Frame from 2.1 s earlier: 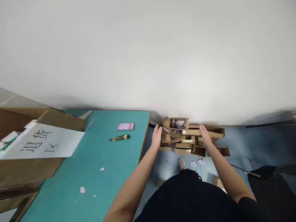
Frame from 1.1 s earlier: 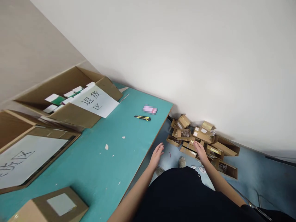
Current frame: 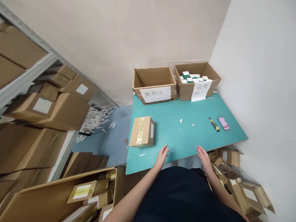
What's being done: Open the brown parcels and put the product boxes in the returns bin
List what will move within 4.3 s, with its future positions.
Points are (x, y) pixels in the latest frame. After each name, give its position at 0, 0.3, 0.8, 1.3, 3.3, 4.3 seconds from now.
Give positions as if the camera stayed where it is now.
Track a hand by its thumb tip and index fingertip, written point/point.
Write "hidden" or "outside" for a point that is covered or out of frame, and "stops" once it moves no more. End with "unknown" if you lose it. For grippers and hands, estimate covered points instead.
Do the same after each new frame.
small taped brown parcel with white labels: (142, 132) (142, 132) (142, 132) (146, 133) (186, 133) (188, 132)
left hand: (168, 147)/(168, 145) (156, 147)/(157, 145) (145, 147)/(140, 149) (141, 143)/(141, 143) (174, 127)/(174, 127) (175, 134)/(173, 132)
right hand: (199, 149)/(197, 146) (186, 140)/(183, 139) (158, 120)/(158, 120) (152, 121)/(155, 120) (198, 123)/(196, 123) (201, 127)/(198, 127)

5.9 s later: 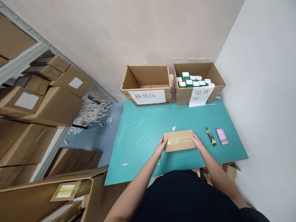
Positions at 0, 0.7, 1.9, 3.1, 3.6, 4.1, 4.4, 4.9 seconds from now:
small taped brown parcel with white labels: (179, 141) (180, 151) (180, 141) (178, 145) (177, 146) (179, 146) stops
yellow and black utility knife: (211, 136) (211, 136) (211, 136) (211, 135) (209, 135) (205, 142) (203, 143) (191, 142)
left hand: (167, 138)/(165, 136) (165, 147)/(166, 145) (169, 148)/(165, 140) (166, 150)/(164, 148) (165, 152)/(163, 150) (167, 151)/(165, 148) stops
right hand: (191, 135)/(190, 132) (194, 145)/(193, 139) (194, 140)/(194, 133) (209, 139)/(210, 135) (207, 139)/(208, 135) (203, 142)/(203, 141) (200, 145)/(201, 142) (192, 147)/(190, 141)

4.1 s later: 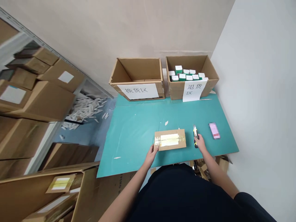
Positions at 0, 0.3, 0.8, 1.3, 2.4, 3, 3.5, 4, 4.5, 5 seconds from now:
yellow and black utility knife: (196, 136) (192, 137) (180, 136) (176, 137) (167, 140) (166, 140) (169, 140) (178, 139) (191, 138) (194, 138)
right hand: (194, 137)/(195, 135) (190, 139)/(192, 137) (183, 142)/(180, 135) (180, 143)/(176, 134) (170, 141)/(162, 141) (171, 140)/(163, 141) (174, 140)/(167, 141) (184, 138)/(176, 140) (197, 138)/(188, 138) (201, 139)/(191, 139)

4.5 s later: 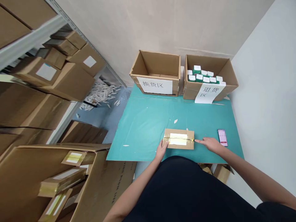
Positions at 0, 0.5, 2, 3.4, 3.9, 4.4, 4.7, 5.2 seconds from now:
yellow and black utility knife: (201, 142) (204, 143) (202, 146) (201, 147) (200, 150) (200, 151) (202, 150) (199, 154)
left hand: (167, 141)/(166, 139) (167, 141)/(166, 139) (175, 145)/(179, 132) (175, 150)/(180, 135) stops
right hand: (205, 143)/(196, 141) (210, 144)/(199, 142) (202, 149)/(201, 141) (202, 153)/(200, 144) (199, 155)/(199, 146) (200, 158)/(199, 149) (203, 156)/(200, 147) (198, 160)/(199, 150)

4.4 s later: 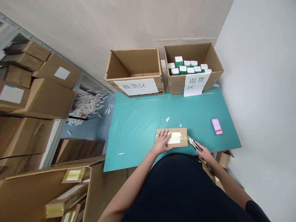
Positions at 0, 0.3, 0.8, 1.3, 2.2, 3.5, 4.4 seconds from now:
small taped brown parcel with white labels: (172, 138) (172, 138) (172, 138) (172, 138) hidden (173, 136) (179, 131)
yellow and black utility knife: (195, 144) (197, 143) (195, 147) (196, 148) (196, 141) (193, 141) (199, 127)
right hand: (196, 152)/(194, 142) (199, 149)/(195, 141) (194, 153)/(195, 143) (196, 156)/(195, 146) (196, 146)/(196, 137) (191, 142)/(192, 142) (197, 129)/(198, 128)

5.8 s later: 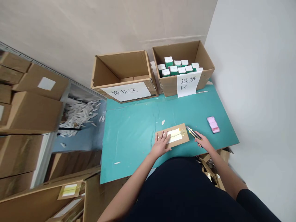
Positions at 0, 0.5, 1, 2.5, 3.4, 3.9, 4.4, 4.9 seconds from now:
yellow and black utility knife: (195, 134) (195, 136) (197, 140) (200, 145) (195, 137) (198, 131) (198, 129) (197, 128)
left hand: (170, 149)/(171, 134) (172, 148)/(171, 135) (172, 148)/(170, 135) (172, 148)/(171, 135) (166, 141)/(161, 132) (161, 138)/(157, 133) (153, 134)/(160, 137) (156, 129)/(163, 133)
right hand: (195, 139)/(194, 131) (197, 142)/(195, 133) (199, 146)/(196, 138) (203, 151)/(199, 142) (195, 139)/(195, 136) (197, 132)/(198, 130) (199, 131)/(201, 128) (186, 124)/(182, 127)

